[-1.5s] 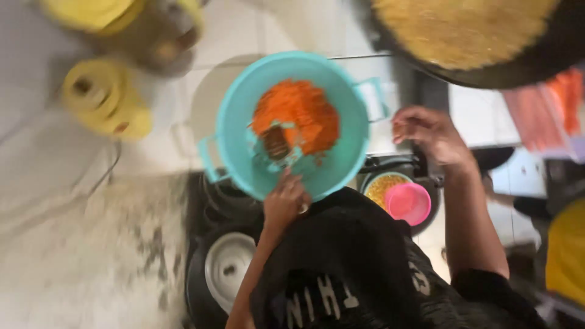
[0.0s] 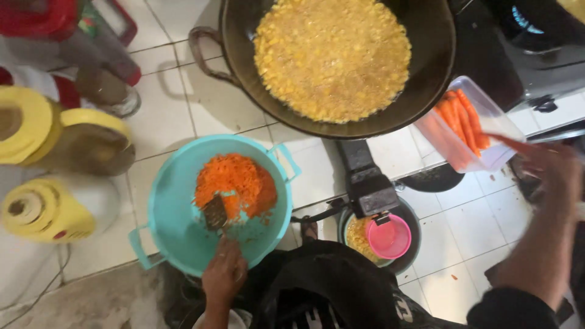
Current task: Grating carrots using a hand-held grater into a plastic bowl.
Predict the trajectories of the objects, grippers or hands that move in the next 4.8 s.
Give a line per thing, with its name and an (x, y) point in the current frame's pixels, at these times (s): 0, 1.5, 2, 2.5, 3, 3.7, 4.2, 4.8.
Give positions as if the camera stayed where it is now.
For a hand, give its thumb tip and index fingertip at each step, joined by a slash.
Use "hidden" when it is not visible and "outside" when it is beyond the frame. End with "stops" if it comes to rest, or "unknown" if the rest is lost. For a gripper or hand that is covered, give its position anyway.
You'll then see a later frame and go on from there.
peeled carrot: (514, 143) (235, 224) (223, 199) (217, 214) (246, 213) (225, 201) (238, 216) (224, 219)
left hand: (237, 258)/(236, 245) (262, 250)/(255, 248) (265, 248)/(258, 243) (264, 247)/(257, 243) (267, 246)/(257, 242) (266, 244)/(257, 240) (266, 243)/(258, 240) (269, 244)/(262, 239)
right hand: (531, 170)/(557, 170) (243, 226)/(242, 214) (232, 203)/(232, 192) (221, 223)/(222, 214) (251, 210)/(255, 200) (232, 208)/(233, 197) (240, 214)/(245, 204) (224, 220)/(231, 213)

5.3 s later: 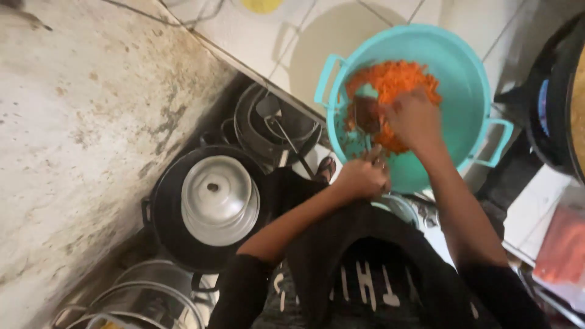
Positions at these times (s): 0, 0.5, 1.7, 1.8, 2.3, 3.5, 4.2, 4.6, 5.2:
peeled carrot: (389, 110) (374, 99) (378, 109) (383, 104) (374, 98) (372, 98) (375, 83) (386, 101) (372, 96)
right hand: (388, 108)/(400, 111) (371, 99)/(385, 102) (380, 110)/(390, 113) (386, 104)/(392, 105) (375, 103)/(385, 106) (371, 99)/(381, 104) (375, 84)/(382, 82) (391, 91)/(405, 108) (379, 90)/(382, 93)

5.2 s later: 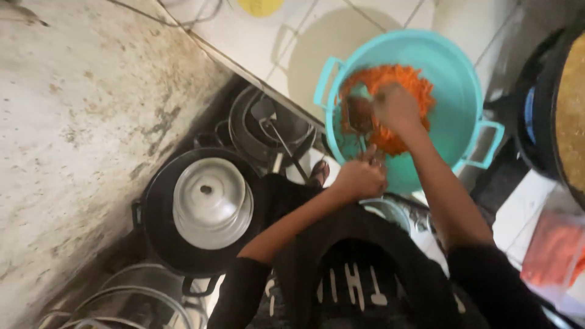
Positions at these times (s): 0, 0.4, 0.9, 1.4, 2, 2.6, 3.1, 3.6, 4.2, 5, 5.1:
metal hand grater: (360, 116) (362, 120) (359, 122) (357, 121) (363, 125) (375, 128) (369, 110) (381, 129) (366, 126) (367, 132) (361, 128)
peeled carrot: (370, 104) (373, 132) (370, 99) (367, 119) (377, 94) (397, 137) (412, 141) (396, 145) (376, 131) (377, 134) (366, 104)
left hand: (380, 178)/(375, 169) (384, 184)/(381, 173) (379, 182)/(375, 170) (380, 185)/(375, 176) (381, 180)/(375, 170) (388, 185)/(378, 179) (381, 158)/(371, 156) (394, 199)/(385, 177) (384, 184)/(385, 181) (389, 184)/(390, 184) (383, 177)/(385, 175)
right hand: (377, 99)/(380, 102) (370, 130)/(381, 130) (367, 99)/(375, 97) (365, 120)/(374, 117) (368, 102)/(377, 99) (405, 142)/(411, 133) (421, 145)/(425, 136) (401, 151)/(407, 139) (373, 135)/(381, 123) (376, 136)/(378, 135) (368, 111)/(374, 101)

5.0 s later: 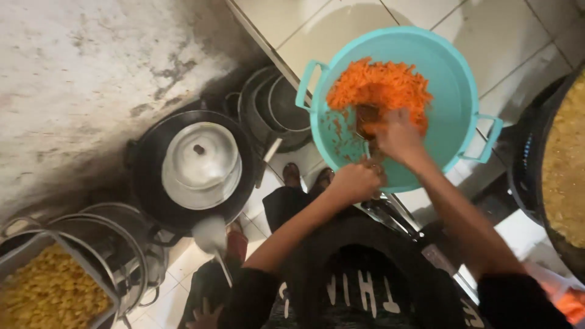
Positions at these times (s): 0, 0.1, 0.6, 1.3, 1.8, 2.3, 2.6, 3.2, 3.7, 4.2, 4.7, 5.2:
peeled carrot: (377, 129) (374, 96) (376, 106) (377, 95) (364, 125) (371, 97) (367, 112) (366, 101) (373, 119) (371, 121) (365, 122) (373, 92)
left hand: (376, 180)/(376, 181) (372, 172)/(375, 171) (365, 182)/(367, 177) (358, 181)/(360, 175) (362, 186)/(359, 175) (360, 175)/(360, 172) (359, 175)/(362, 172) (361, 177)/(363, 175) (359, 186)/(359, 177) (364, 191)/(359, 177) (361, 185)/(361, 180) (357, 190)/(360, 175)
right hand: (375, 131)/(378, 130) (374, 103)/(383, 95) (377, 109)/(390, 103) (376, 98)/(392, 90) (364, 128)/(378, 122) (367, 99)/(381, 96) (365, 115)/(377, 107) (364, 98)/(374, 95) (374, 129)/(383, 110) (376, 129)/(383, 115) (367, 132)/(377, 119) (377, 103)/(384, 89)

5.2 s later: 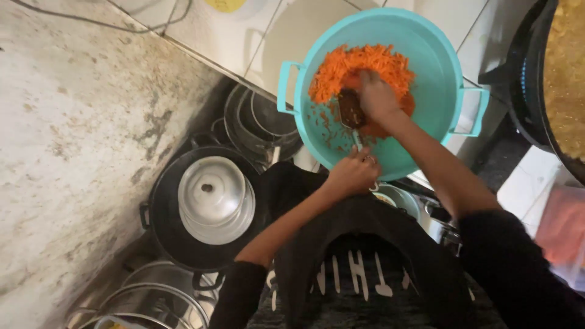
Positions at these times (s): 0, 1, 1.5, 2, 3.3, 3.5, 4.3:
peeled carrot: (354, 82) (352, 93) (351, 119) (348, 83) (345, 99) (365, 106) (360, 117)
left hand: (374, 180)/(371, 165) (374, 170)/(372, 168) (370, 170)/(370, 169) (368, 183)/(370, 163) (372, 179)/(363, 169) stops
right hand: (362, 91)/(363, 75) (358, 103)/(363, 88) (361, 124)/(357, 109) (351, 91)/(355, 75) (352, 102)/(353, 94) (353, 112)/(354, 102) (363, 123)/(366, 116)

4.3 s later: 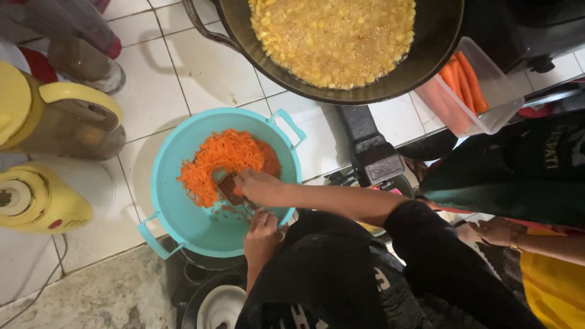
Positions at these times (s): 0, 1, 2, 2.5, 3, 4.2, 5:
peeled carrot: (239, 187) (229, 183) (219, 168) (216, 171) (219, 194) (210, 182) (240, 191)
left hand: (288, 223)/(272, 219) (279, 218)/(272, 226) (280, 218)/(279, 215) (284, 216)/(279, 213) (285, 217)/(278, 213) (290, 215)/(277, 211) (291, 212)/(282, 209)
right hand: (246, 188)/(242, 183) (241, 196)/(240, 193) (228, 170)/(218, 162) (223, 172)/(213, 165) (223, 196)/(210, 188) (208, 170)/(205, 171) (241, 189)/(235, 183)

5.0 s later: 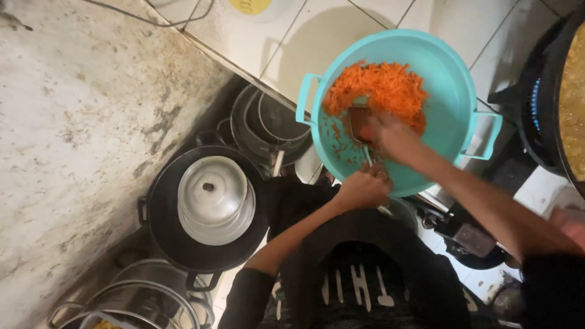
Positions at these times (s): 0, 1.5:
peeled carrot: (368, 133) (364, 110)
right hand: (372, 132)/(372, 123) (369, 118)/(367, 104)

